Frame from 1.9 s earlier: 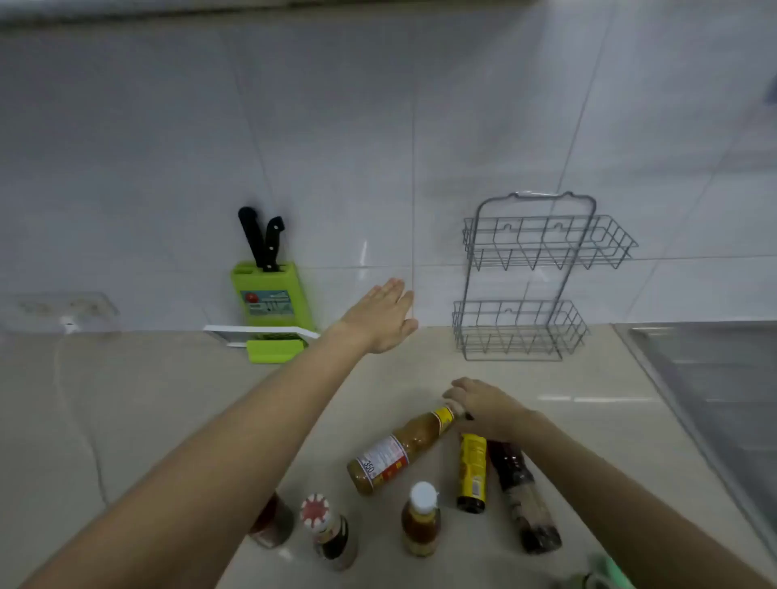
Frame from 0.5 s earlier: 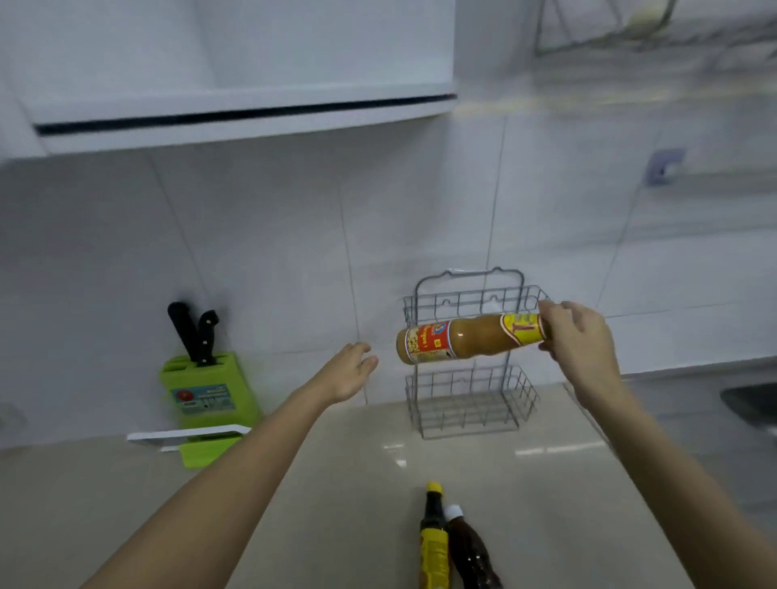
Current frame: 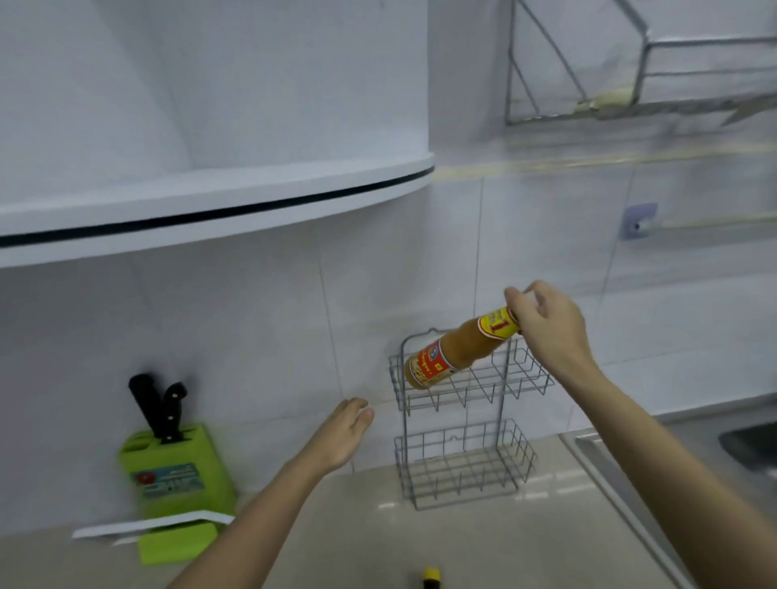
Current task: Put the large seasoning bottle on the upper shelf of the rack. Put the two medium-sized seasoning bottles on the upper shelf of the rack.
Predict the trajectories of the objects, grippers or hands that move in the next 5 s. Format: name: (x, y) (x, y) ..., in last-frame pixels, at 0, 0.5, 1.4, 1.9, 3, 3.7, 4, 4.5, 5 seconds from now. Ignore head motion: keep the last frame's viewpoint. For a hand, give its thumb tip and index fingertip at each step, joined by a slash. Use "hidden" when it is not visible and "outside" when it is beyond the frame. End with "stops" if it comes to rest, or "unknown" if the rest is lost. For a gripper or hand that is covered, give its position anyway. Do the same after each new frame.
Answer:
large tan sauce bottle: (464, 345) (424, 343) (413, 348) stops
Maggi bottle with yellow cap: (431, 581) (431, 581) (431, 581) (431, 581) outside outside (435, 435) (460, 341) (457, 369)
brown fish sauce bottle with white cap: outside outside outside outside outside (493, 586) (500, 421) (508, 324) (482, 347)
left hand: (368, 409)/(366, 403) (378, 380)/(379, 378) (382, 368)/(401, 368) (382, 374)/(395, 375) outside/(435, 575) (428, 516)/(416, 515) (433, 356)/(418, 353) (464, 298)/(446, 301) (472, 319)/(461, 316)
right hand: (510, 283)/(521, 311) (411, 291)/(428, 295) (409, 330)/(403, 332) (406, 347)/(403, 346) outside (468, 514)/(470, 521) (494, 358)/(498, 359) (511, 284)/(521, 281) (473, 316)/(475, 314)

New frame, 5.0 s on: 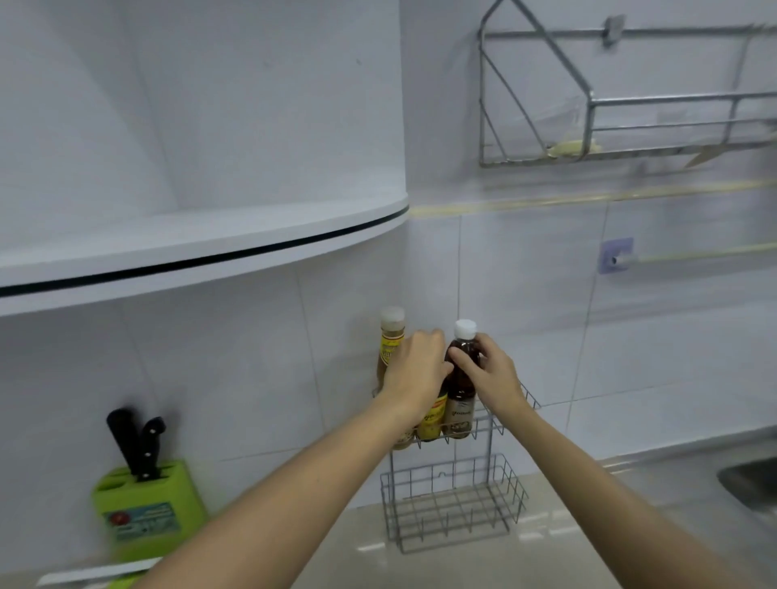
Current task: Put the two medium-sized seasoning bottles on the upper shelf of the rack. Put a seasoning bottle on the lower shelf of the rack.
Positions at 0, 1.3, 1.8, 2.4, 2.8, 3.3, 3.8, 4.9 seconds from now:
Maggi bottle with yellow cap: (432, 407) (429, 391) stops
left hand: (451, 355)/(440, 351) (396, 453)/(392, 457) outside outside outside outside outside outside
right hand: (453, 351)/(455, 349) (451, 439)/(461, 407) outside outside outside outside outside outside

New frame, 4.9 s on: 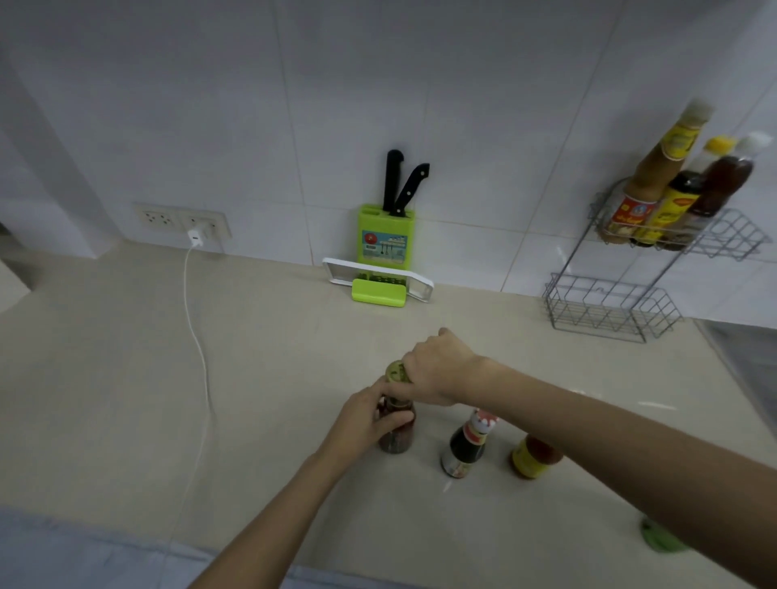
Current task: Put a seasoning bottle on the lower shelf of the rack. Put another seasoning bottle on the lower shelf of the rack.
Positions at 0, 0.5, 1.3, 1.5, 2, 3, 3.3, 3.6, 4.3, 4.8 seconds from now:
ketchup bottle with gold cap: (396, 414) (401, 406) (641, 293) (640, 288) (604, 280) (583, 280) stops
left hand: (412, 412)/(405, 393) (418, 405)/(421, 379) (559, 311)/(564, 307) (555, 309)/(566, 305) (572, 321)/(565, 296) (497, 334)/(498, 329) (466, 350)/(469, 342) (426, 403)/(448, 399) (494, 449)/(493, 430) (501, 448)/(496, 432)
right hand: (385, 384)/(422, 374) (406, 383)/(423, 360) (712, 278)/(696, 290) (701, 284)/(684, 295) (630, 260)/(631, 254) (613, 294)/(605, 294) (583, 309)/(575, 312) (519, 375)/(506, 368) (489, 415)/(510, 407) (482, 405)/(500, 396)

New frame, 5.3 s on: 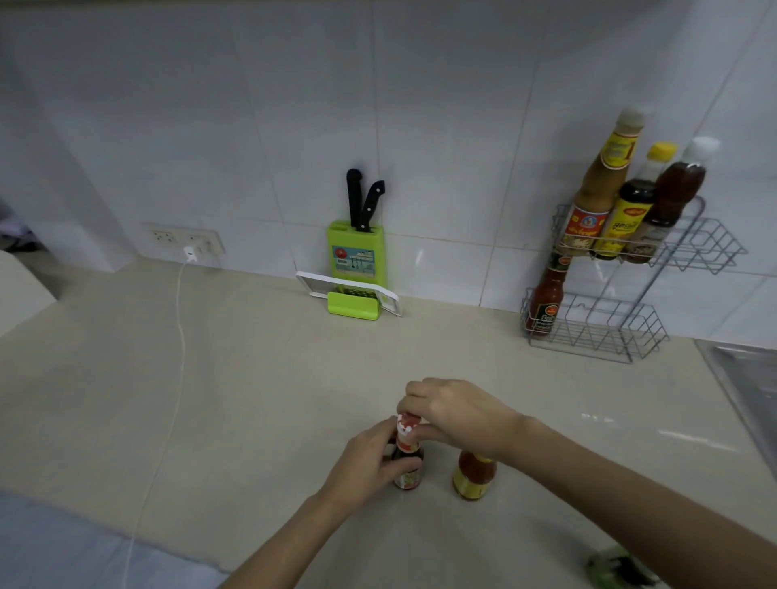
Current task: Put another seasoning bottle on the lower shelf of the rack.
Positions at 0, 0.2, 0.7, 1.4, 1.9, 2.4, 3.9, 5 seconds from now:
small dark sauce bottle with red-and-white cap: (408, 454) (406, 458) (404, 466) (413, 414) (527, 319) (617, 306) (584, 295) (579, 303)
left hand: (420, 459)/(414, 436) (418, 463)/(410, 444) (420, 466)/(409, 452) (417, 413)/(428, 396) (489, 338)/(499, 327) (500, 319)/(509, 320) (563, 277)/(552, 264) (554, 296)/(550, 277)
right hand: (405, 432)/(405, 412) (411, 446)/(420, 427) (395, 428)/(430, 438) (409, 377)/(397, 346) (574, 271)/(580, 275) (701, 296)/(698, 309) (584, 268)/(583, 262) (586, 306)/(592, 301)

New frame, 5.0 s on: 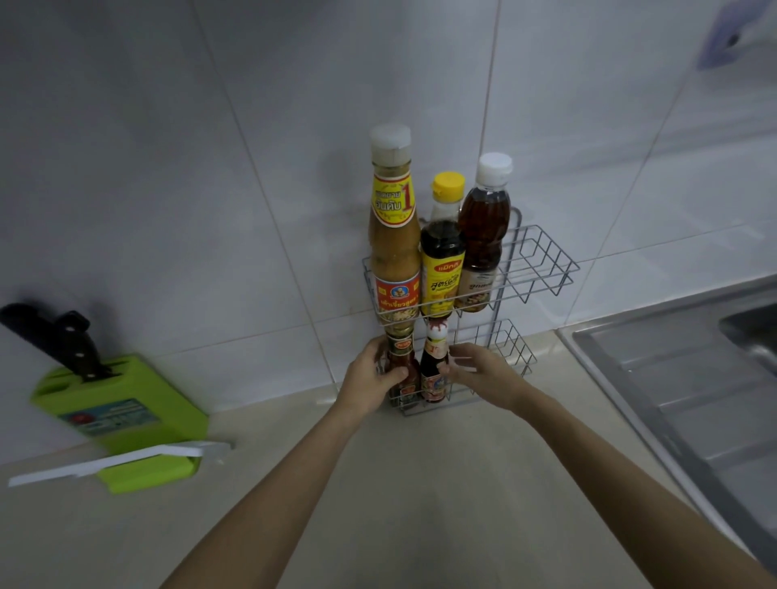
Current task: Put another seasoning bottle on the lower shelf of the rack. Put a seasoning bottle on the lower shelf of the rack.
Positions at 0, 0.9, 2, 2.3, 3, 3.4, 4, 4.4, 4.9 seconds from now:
small chili sauce bottle with yellow label: hidden outside outside outside outside (446, 574) (541, 373) (506, 338) (468, 355)
left hand: (403, 370)/(392, 340) outside outside outside outside outside (357, 416)/(367, 406) (376, 397)/(387, 382) (377, 390)/(375, 377)
right hand: (442, 368)/(449, 349) outside outside outside outside (483, 502)/(470, 490) (591, 351)/(590, 339) (544, 314)/(543, 301) (481, 332)/(470, 323)

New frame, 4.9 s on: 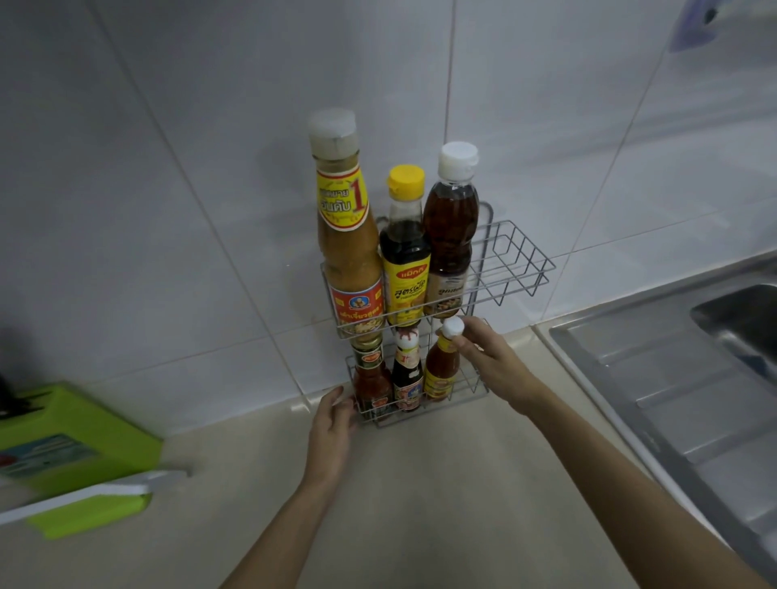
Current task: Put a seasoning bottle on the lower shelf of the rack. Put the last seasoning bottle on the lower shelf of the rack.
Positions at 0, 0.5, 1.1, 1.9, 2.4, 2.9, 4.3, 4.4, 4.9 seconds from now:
left hand: (346, 404)/(344, 389) (357, 396)/(361, 390) outside outside outside outside outside outside outside
right hand: (455, 337)/(442, 328) (452, 341)/(437, 321) outside outside outside unknown

